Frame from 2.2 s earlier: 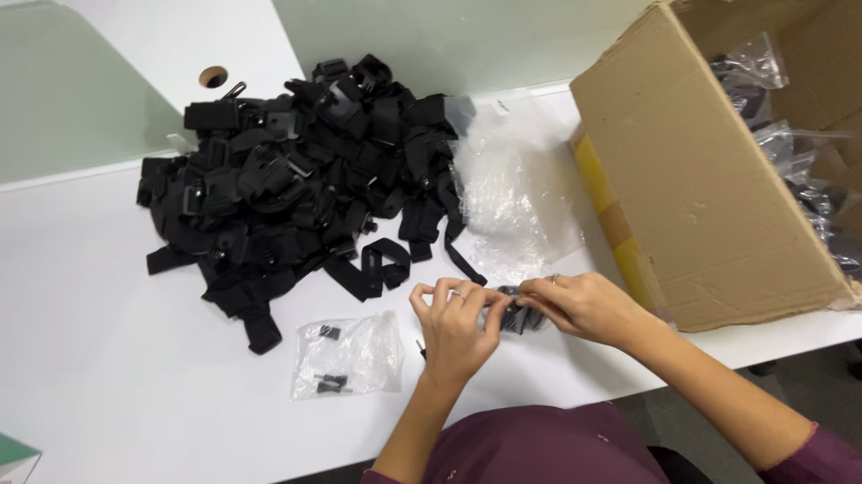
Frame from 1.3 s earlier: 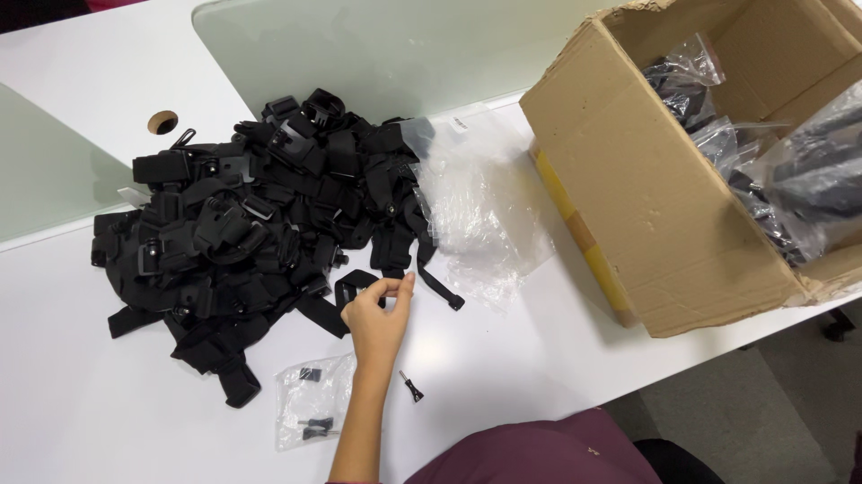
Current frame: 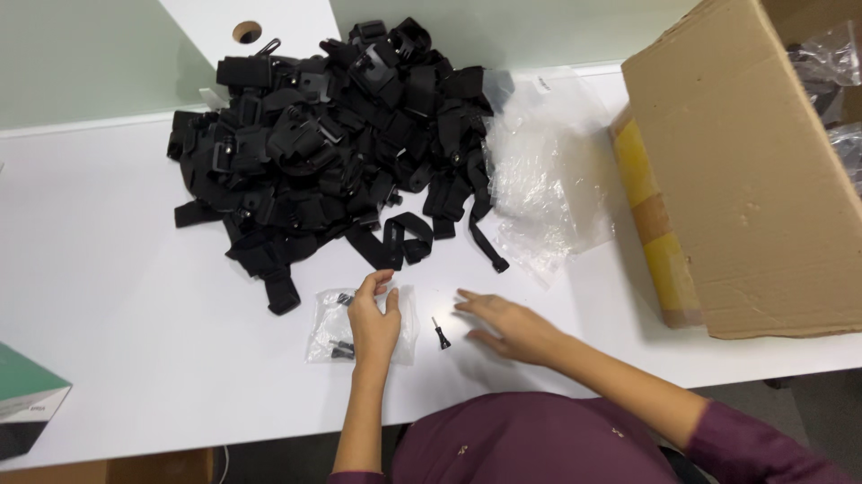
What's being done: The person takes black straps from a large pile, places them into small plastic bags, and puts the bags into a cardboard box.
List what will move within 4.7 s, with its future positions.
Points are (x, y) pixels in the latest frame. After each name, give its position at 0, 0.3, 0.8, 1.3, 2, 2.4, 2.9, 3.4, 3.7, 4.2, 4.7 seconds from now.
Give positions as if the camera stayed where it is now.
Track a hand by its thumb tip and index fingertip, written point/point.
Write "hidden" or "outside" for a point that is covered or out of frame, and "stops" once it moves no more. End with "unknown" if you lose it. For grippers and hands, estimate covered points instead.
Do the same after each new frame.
black thumb screw: (440, 335) (443, 337) (467, 327) (487, 318) stops
small clear zip bag: hidden hidden hidden hidden (535, 245) (516, 264) (517, 262) (533, 292) (537, 294) (510, 291) (483, 271)
left hand: (395, 292)/(392, 275) (399, 308)/(379, 289) (408, 314)/(382, 293) (410, 281)/(392, 265) (461, 269)/(449, 253) (521, 283)/(513, 263) (527, 288)/(519, 285) (461, 293)/(448, 286) (478, 299)/(472, 294) (503, 306)/(490, 289) (495, 297)/(487, 292)
right hand: (469, 339)/(455, 310) (457, 359)/(436, 333) (481, 330)/(455, 313) (515, 233)/(513, 199) (571, 217)/(575, 195) (526, 249)/(524, 227) (517, 262)/(522, 250) (507, 328)/(516, 293) (516, 326)/(524, 324) (522, 307)/(522, 292) (510, 308)/(501, 287)

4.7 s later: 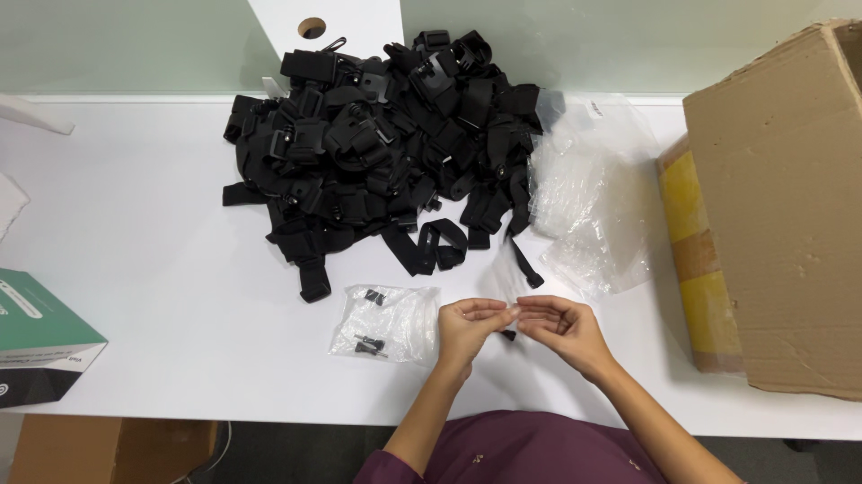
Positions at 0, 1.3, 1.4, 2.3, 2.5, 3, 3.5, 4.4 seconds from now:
black thumb screw: (508, 333) (508, 333) (508, 333) (508, 333) (508, 333) (508, 333) (508, 333) (530, 304)
small clear zip bag: (508, 285) (507, 293) (507, 301) (447, 254) (444, 263) (447, 255) stops
black strap with plastic mount: hidden hidden hidden (421, 75) (421, 80) (424, 82) (455, 247) (452, 289)
left hand: (513, 314)/(505, 307) (494, 302)/(493, 305) (487, 302)/(492, 305) (434, 242)/(435, 239) (408, 237)/(423, 239) (371, 239)/(388, 232) (473, 257)/(461, 218) (457, 283)/(452, 262)
right hand: (526, 327)/(520, 304) (530, 304)/(514, 291) (535, 302)/(516, 288) (467, 145)/(470, 122) (441, 107)/(429, 59) (445, 89)/(442, 80) (484, 253)/(501, 247) (522, 309)/(519, 297)

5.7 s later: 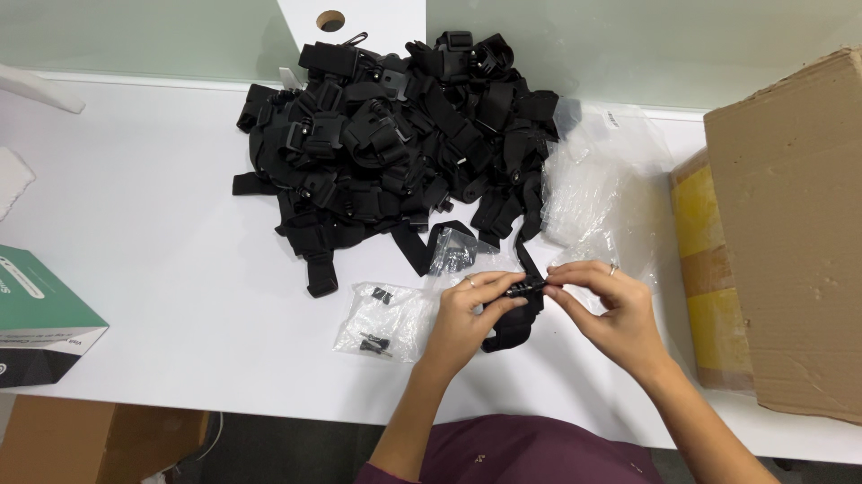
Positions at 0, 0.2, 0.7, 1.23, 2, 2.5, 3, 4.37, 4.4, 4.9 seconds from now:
black thumb screw: (537, 285) (543, 291) (556, 291) (561, 294) (562, 286) (567, 295) (571, 296) (565, 294) (564, 294) (560, 300)
black strap with plastic mount: (513, 313) (510, 315) (522, 316) (525, 317) stops
left hand: (517, 302)/(522, 277) (516, 307)/(521, 282) (522, 307)/(530, 284) (527, 309)/(534, 282) (529, 304)/(534, 277) (532, 311)/(542, 286) stops
right hand: (553, 295)/(551, 280) (561, 294)/(557, 279) (592, 280)/(578, 270) (578, 310)/(565, 285) (579, 292)/(575, 288) (587, 300)/(587, 294) (589, 289)/(575, 300) (582, 298)/(568, 298) (582, 294)/(567, 303) (577, 284)/(579, 321)

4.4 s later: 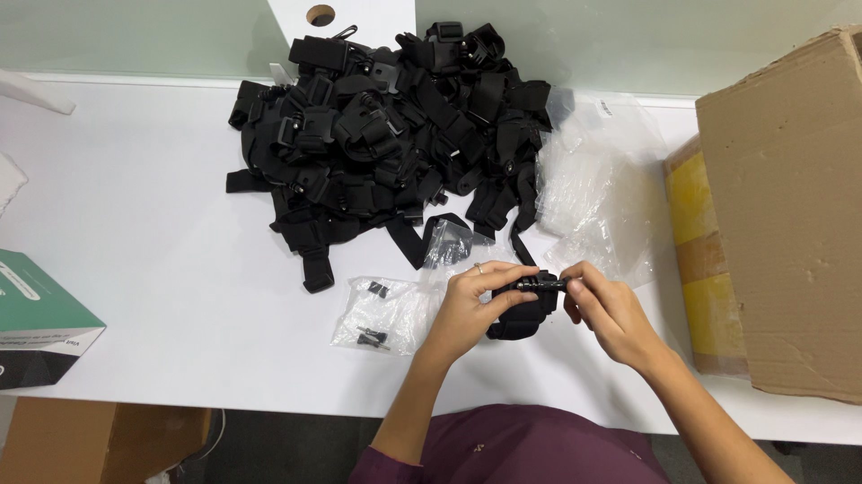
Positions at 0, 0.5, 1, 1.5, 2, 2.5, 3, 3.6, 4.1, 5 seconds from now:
black thumb screw: (559, 284) (555, 290) (542, 303) hidden hidden hidden hidden (601, 325) (598, 320) (569, 318)
small clear zip bag: (459, 251) (459, 251) (459, 251) (459, 251) (459, 251) (459, 251) (459, 251) (459, 251) (502, 261) (536, 312)
black strap with plastic mount: (523, 305) (523, 305) (523, 278) (521, 276) (507, 291) (525, 307) (531, 332) (570, 303) (564, 300) (548, 289)
left hand: (528, 298)/(536, 274) (529, 299)/(538, 276) (505, 295)/(527, 280) (466, 266)/(491, 247) (508, 291)/(490, 265) (525, 310)/(497, 255) (506, 311)/(510, 296) (407, 264)/(429, 227) (474, 270)/(482, 271) (506, 310)/(523, 286)
right hand: (577, 283)/(562, 293) (572, 273)/(575, 311) (552, 284)/(565, 323) (551, 309)/(549, 325) (536, 329)/(533, 290) (569, 298)/(566, 261) (529, 388)/(508, 318) (595, 282)/(563, 288) (592, 277)/(558, 283) (555, 329)/(566, 267)

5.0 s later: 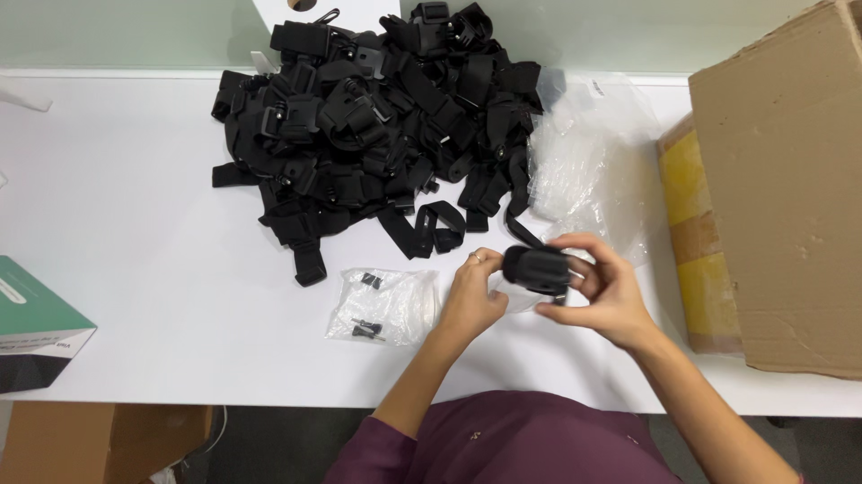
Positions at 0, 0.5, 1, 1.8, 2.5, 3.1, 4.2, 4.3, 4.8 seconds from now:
black strap with plastic mount: (536, 270) (528, 291) (520, 296) (511, 295) (507, 296) (504, 296) (505, 300) stops
left hand: (496, 292)/(512, 268) (497, 305)/(513, 273) (500, 309)/(510, 272) (475, 293)/(488, 284) (473, 297)/(474, 283) (470, 293)/(454, 281) (482, 300)/(479, 296) (484, 301)/(482, 295) (494, 300)/(491, 297)
right hand: (544, 310)/(554, 247) (532, 320)/(528, 276) (516, 313)/(503, 284) (567, 306)/(547, 291) (558, 286)/(559, 276) (555, 284)/(567, 270) (534, 296)/(536, 287) (532, 294)/(537, 290) (530, 303)/(533, 295)

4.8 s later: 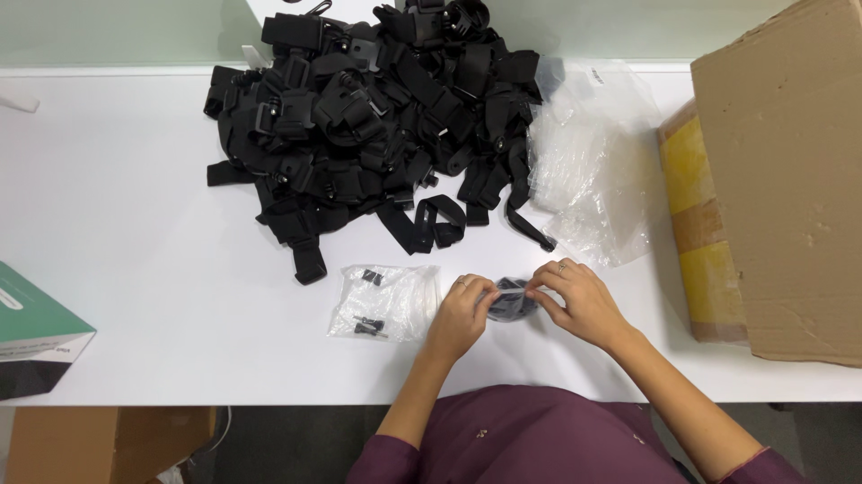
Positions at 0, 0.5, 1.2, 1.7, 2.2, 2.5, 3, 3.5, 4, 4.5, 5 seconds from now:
small clear zip bag: (510, 300) (529, 304) (786, 320) outside outside outside outside hidden hidden hidden hidden
black strap with plastic mount: (510, 300) (528, 304) (758, 322) outside outside outside outside hidden hidden hidden hidden
small clear zip bag: hidden hidden hidden hidden hidden hidden hidden hidden (586, 237) (606, 233) (574, 271)
left hand: (496, 294)/(492, 291) (524, 301)/(519, 298) (740, 329)/(730, 320) outside outside outside/(852, 158) (698, 266)/(666, 238) (508, 265)/(479, 243) (505, 278)/(491, 266) (536, 273)/(518, 256) (554, 272)/(533, 247)
right hand: (532, 297)/(534, 289) (543, 311)/(541, 302) (774, 355)/(816, 339) outside outside outside outside (575, 275)/(582, 228) (568, 222)/(582, 182) (654, 212)/(659, 191) (644, 262)/(629, 248)

